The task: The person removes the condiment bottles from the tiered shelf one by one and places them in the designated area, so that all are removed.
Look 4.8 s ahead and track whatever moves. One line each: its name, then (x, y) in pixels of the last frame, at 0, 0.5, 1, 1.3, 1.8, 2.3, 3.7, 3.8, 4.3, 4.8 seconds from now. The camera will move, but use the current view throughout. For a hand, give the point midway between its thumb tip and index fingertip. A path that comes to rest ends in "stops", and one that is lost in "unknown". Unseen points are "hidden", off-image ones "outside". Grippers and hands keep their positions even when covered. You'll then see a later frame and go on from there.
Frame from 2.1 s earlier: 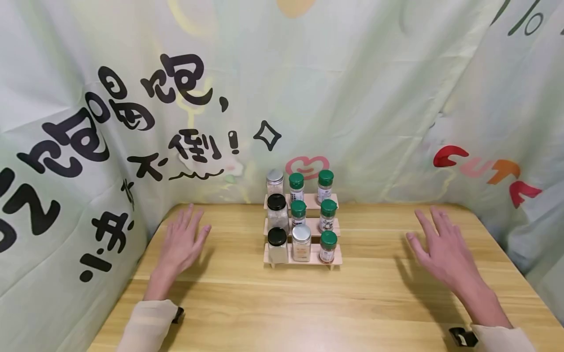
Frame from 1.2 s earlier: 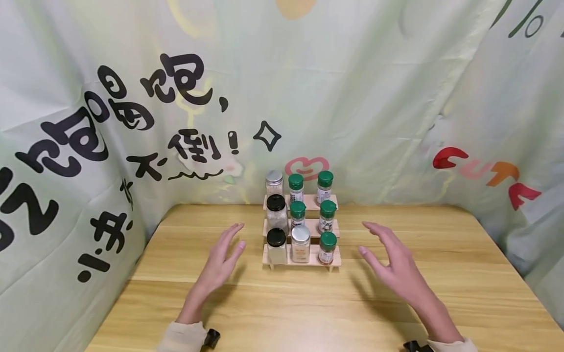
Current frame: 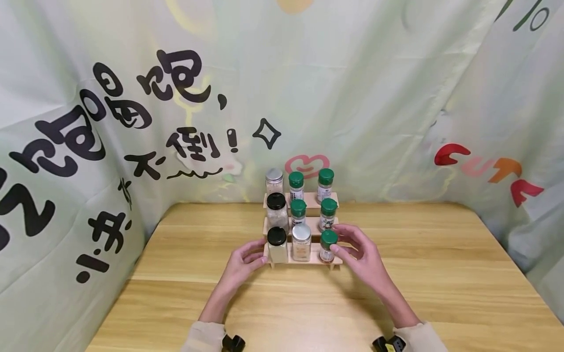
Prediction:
small spice bottle with green cap: (328, 246) (327, 246) (328, 245) (334, 242) (351, 233) (361, 227) (359, 212) stops
right hand: (339, 239) (335, 242) (336, 241) (343, 236) (362, 227) (373, 222) (369, 206) (368, 206) (368, 208) (377, 204)

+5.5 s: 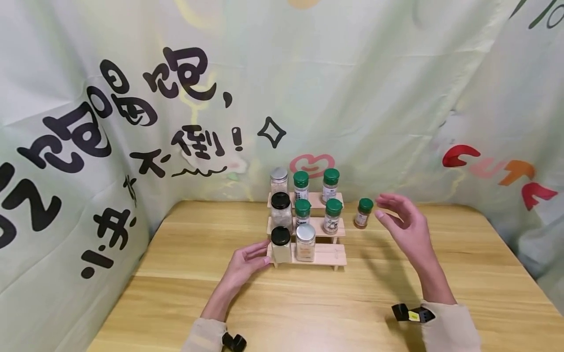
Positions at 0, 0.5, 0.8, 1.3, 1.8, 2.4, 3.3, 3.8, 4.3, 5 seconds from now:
square glass jar with silver lid: (305, 242) (305, 242) (305, 242) (305, 242) (305, 242) (305, 242) (305, 242) (306, 243) (309, 240) (334, 228)
right hand: (386, 205) (369, 214) (360, 217) (335, 231) (321, 239) (312, 239) (311, 239) (311, 240) (316, 236) (343, 224)

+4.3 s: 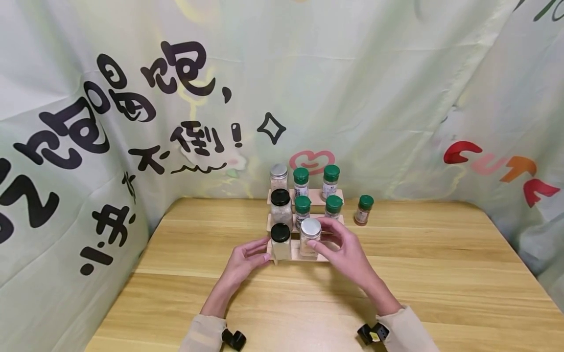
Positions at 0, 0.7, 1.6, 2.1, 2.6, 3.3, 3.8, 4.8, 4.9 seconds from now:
square glass jar with silver lid: (309, 238) (334, 225) (381, 213) (390, 214) (394, 210) (394, 207) (391, 210) stops
right hand: (316, 233) (343, 222) (394, 209) (402, 210) (406, 207) (406, 202) (403, 205) (420, 201) (421, 201)

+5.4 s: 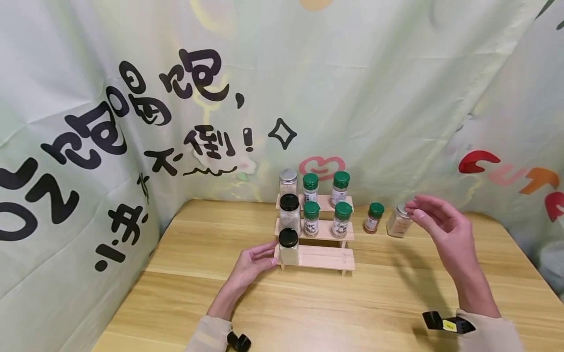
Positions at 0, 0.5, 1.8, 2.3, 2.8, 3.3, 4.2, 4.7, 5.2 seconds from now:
right hand: (421, 207) (401, 206) (324, 222) (308, 233) (299, 238) (294, 240) (291, 240) (293, 239) (298, 239)

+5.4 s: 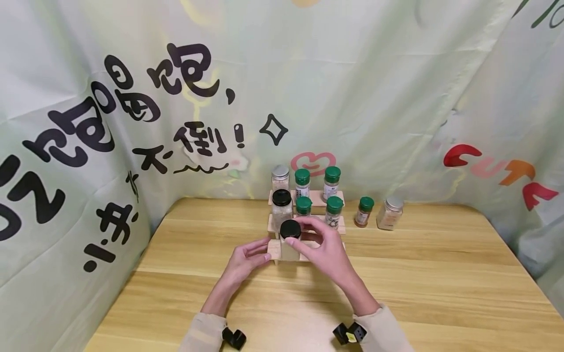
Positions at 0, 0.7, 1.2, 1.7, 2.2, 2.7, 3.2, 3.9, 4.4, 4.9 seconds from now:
black-lidded jar of beige powder: (290, 240) (316, 229) (336, 223) (355, 218) (368, 215) (382, 214) (385, 215) (412, 220) (422, 216) (421, 213)
right hand: (294, 232) (323, 221) (344, 215) (364, 210) (380, 207) (395, 207) (398, 207) (427, 213) (439, 209) (437, 207)

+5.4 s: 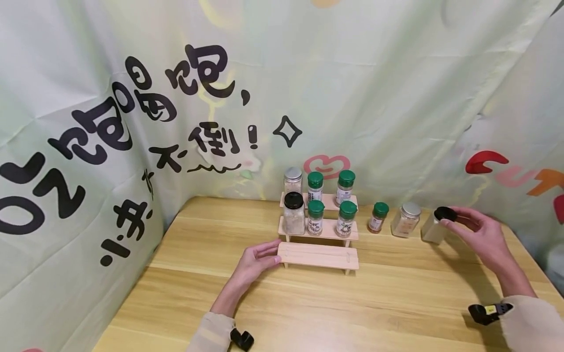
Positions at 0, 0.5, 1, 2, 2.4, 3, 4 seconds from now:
right hand: (454, 218) (454, 219) (458, 215) (442, 212) (427, 209) (399, 207) (362, 208)

